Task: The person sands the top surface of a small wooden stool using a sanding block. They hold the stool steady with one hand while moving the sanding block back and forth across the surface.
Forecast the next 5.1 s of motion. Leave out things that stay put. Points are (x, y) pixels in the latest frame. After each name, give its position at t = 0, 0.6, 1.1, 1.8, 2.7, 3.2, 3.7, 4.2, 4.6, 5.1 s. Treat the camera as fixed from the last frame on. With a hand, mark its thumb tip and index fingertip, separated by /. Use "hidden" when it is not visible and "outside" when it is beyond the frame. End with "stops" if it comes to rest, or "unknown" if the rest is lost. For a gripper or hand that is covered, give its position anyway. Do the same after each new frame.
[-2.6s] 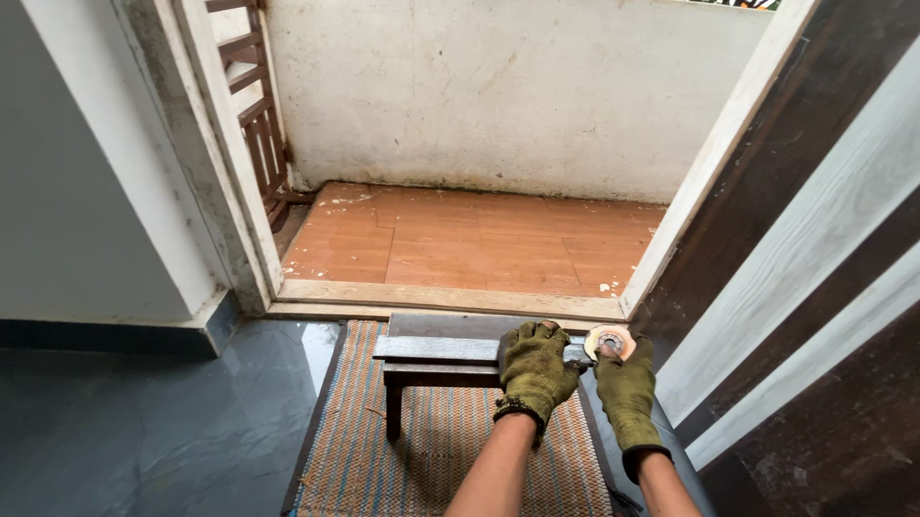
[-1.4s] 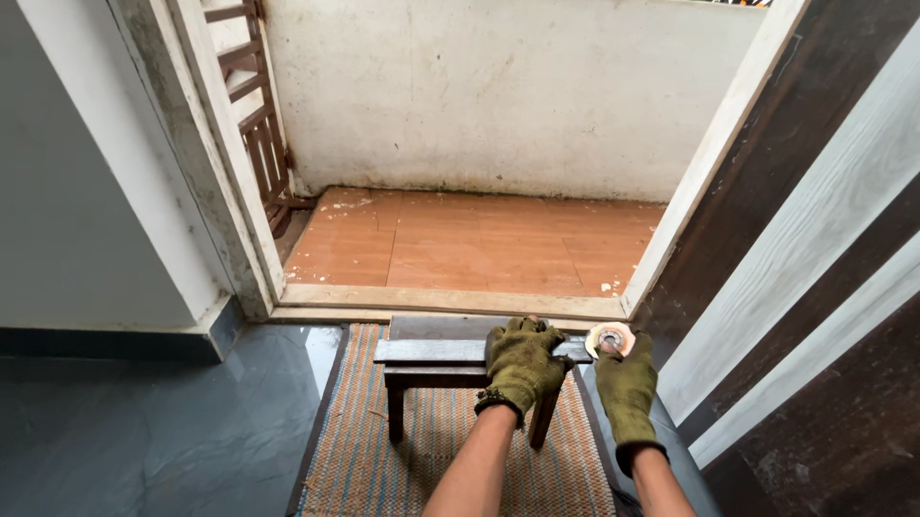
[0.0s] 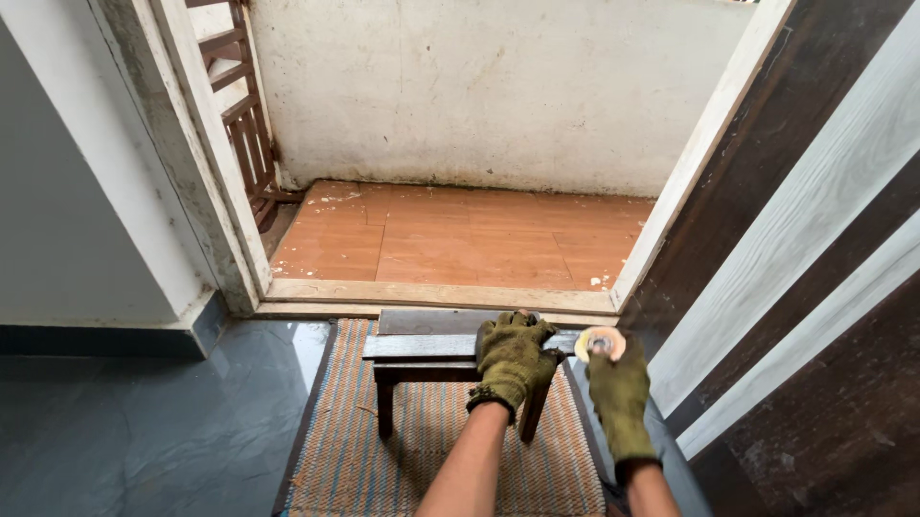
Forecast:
round yellowish sanding disc: (599, 345) (597, 336) (594, 322) (599, 331) (587, 332) (593, 328) (596, 333) (598, 341) (594, 334) (593, 343)
right hand: (594, 349)/(613, 331) (592, 338)/(619, 318) (587, 335)/(617, 310) (593, 338)/(623, 313) (582, 335)/(613, 317) (581, 329)/(615, 312) (584, 337)/(617, 322) (590, 342)/(625, 326) (585, 334)/(618, 317) (584, 343)/(613, 322)

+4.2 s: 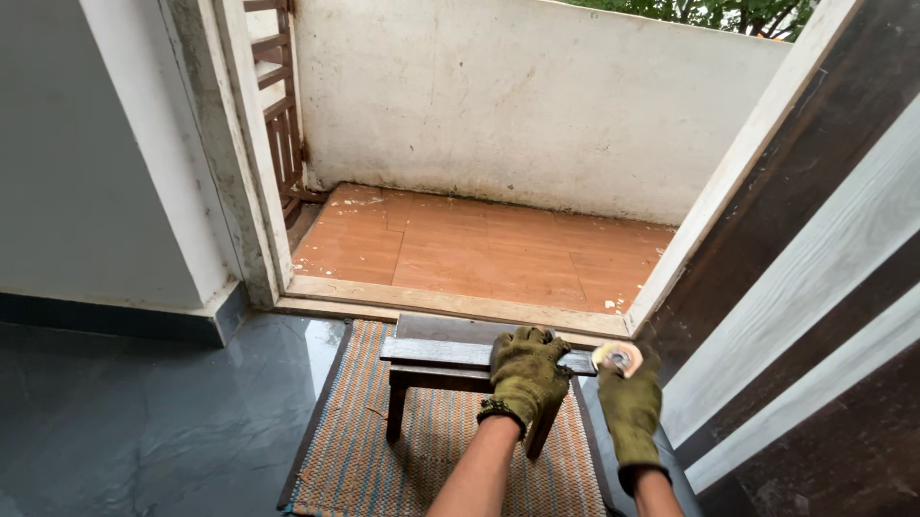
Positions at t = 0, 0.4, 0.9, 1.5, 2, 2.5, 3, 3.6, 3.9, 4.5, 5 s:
round yellowish sanding disc: (617, 359) (613, 352) (612, 360) (613, 361) (611, 373) (573, 378) (570, 378) (572, 381) (607, 386) (586, 381) (585, 376)
left hand: (568, 374)/(568, 349) (566, 376)/(567, 352) (569, 371)/(567, 347) (570, 374)/(568, 350) (562, 379)/(562, 348) (521, 371)/(505, 347) (520, 372)/(506, 344) (520, 373)/(505, 344) (518, 370)/(501, 340) (526, 377)/(507, 345) (511, 369)/(507, 353)
right hand: (608, 359)/(645, 347) (604, 350)/(639, 337) (603, 360)/(633, 341) (608, 357)/(640, 339) (605, 367)/(633, 351) (584, 373)/(591, 371) (579, 378)/(582, 375) (579, 381)/(587, 379) (606, 387)/(614, 387) (595, 395)/(603, 373) (579, 372)/(583, 368)

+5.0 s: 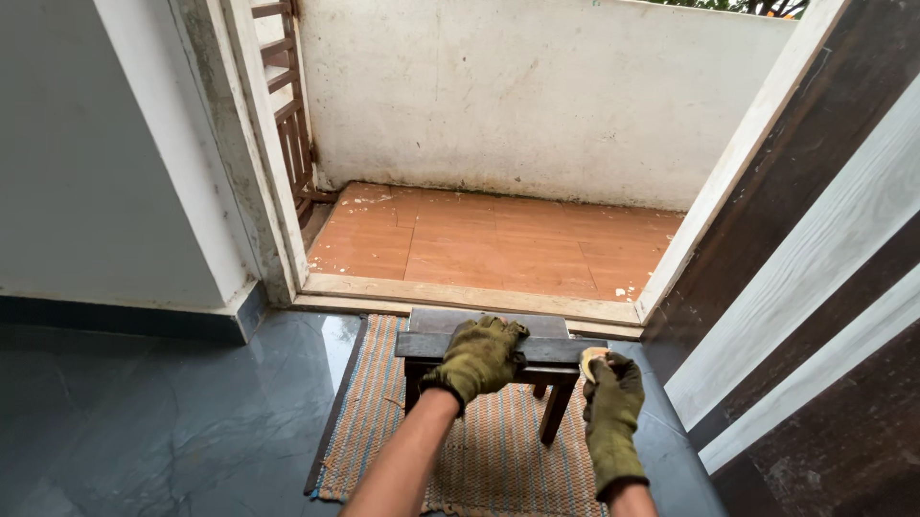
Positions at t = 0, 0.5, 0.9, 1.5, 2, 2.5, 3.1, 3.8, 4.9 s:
round yellowish sanding disc: (595, 365) (588, 372) (588, 364) (597, 359) (561, 375) (593, 363) (592, 371) (601, 368) (583, 358)

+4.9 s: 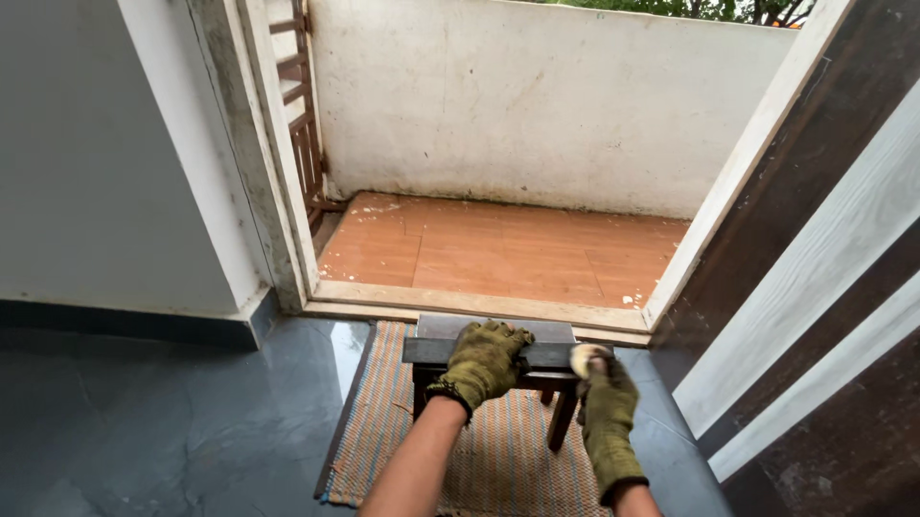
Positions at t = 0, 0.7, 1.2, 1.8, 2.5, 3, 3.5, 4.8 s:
round yellowish sanding disc: (588, 360) (571, 361) (585, 364) (568, 362) (581, 365) stops

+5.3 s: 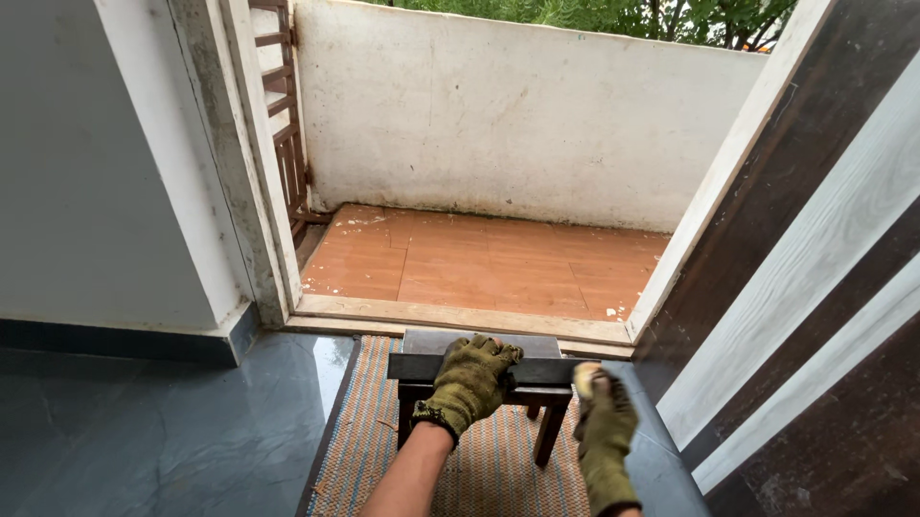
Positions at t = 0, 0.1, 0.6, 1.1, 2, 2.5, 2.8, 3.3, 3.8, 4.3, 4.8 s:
round yellowish sanding disc: (589, 381) (559, 385) (593, 378) (569, 376) (580, 385) (575, 386) (581, 386) (592, 390) (572, 395) (588, 393) (556, 391)
left hand: (510, 376)/(516, 353) (512, 374)/(519, 351) (514, 377)/(518, 353) (510, 373)/(516, 353) (509, 375)/(513, 352) (504, 374)/(501, 348) (451, 389)/(419, 351) (412, 394)/(429, 340) (404, 383)/(432, 349) (400, 387)/(430, 344) (406, 399)/(430, 348)
right hand: (589, 379)/(585, 371) (576, 381)/(571, 374) (589, 379)/(587, 371) (581, 374)/(579, 368) (587, 389)/(582, 380) (580, 388)/(577, 379) (581, 387)/(578, 379) (592, 388)/(586, 379) (593, 394)/(586, 386) (589, 395)/(583, 386) (580, 394)/(573, 386)

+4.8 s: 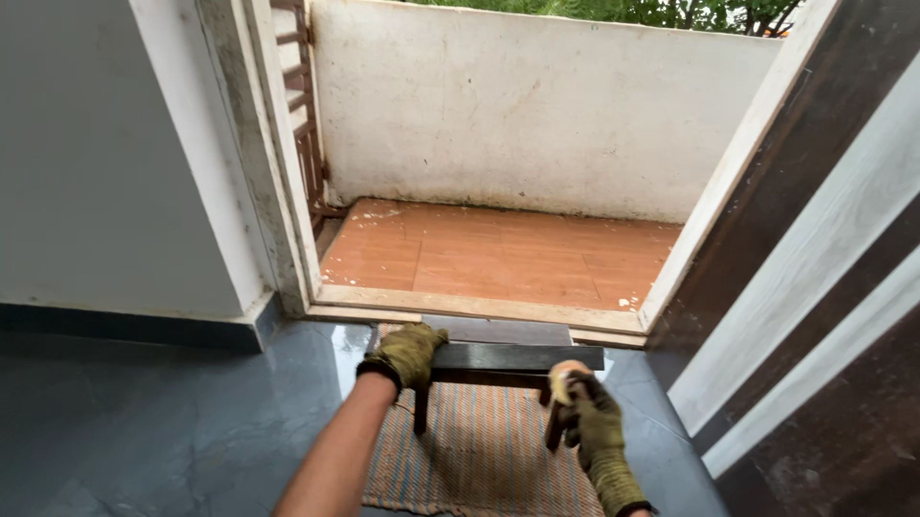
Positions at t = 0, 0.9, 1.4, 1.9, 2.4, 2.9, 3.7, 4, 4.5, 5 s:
round yellowish sanding disc: (568, 381) (571, 389) (596, 405) (593, 411) (593, 398) (597, 395) (606, 389) (596, 377) (609, 371) (621, 356)
long flat dark strip: (497, 356) (500, 359) (504, 371) (507, 372) (500, 363) (504, 360) (510, 356) (502, 350) (500, 356) (505, 348)
left hand: (422, 384)/(445, 337) (426, 381)/(445, 338) (420, 375)/(444, 337) (430, 379)/(446, 337) (435, 382)/(439, 337) (452, 366)/(441, 336) (461, 350)/(439, 335) (457, 341)/(438, 324) (462, 350)/(453, 322) (474, 351)/(466, 315)
right hand: (591, 383)/(584, 375) (583, 390)/(577, 385) (605, 397)/(599, 392) (607, 406)/(604, 395) (603, 399)/(608, 380) (605, 399)/(612, 378) (619, 385)/(612, 366) (610, 364)/(603, 353) (608, 368)/(605, 355) (605, 358)/(603, 345)

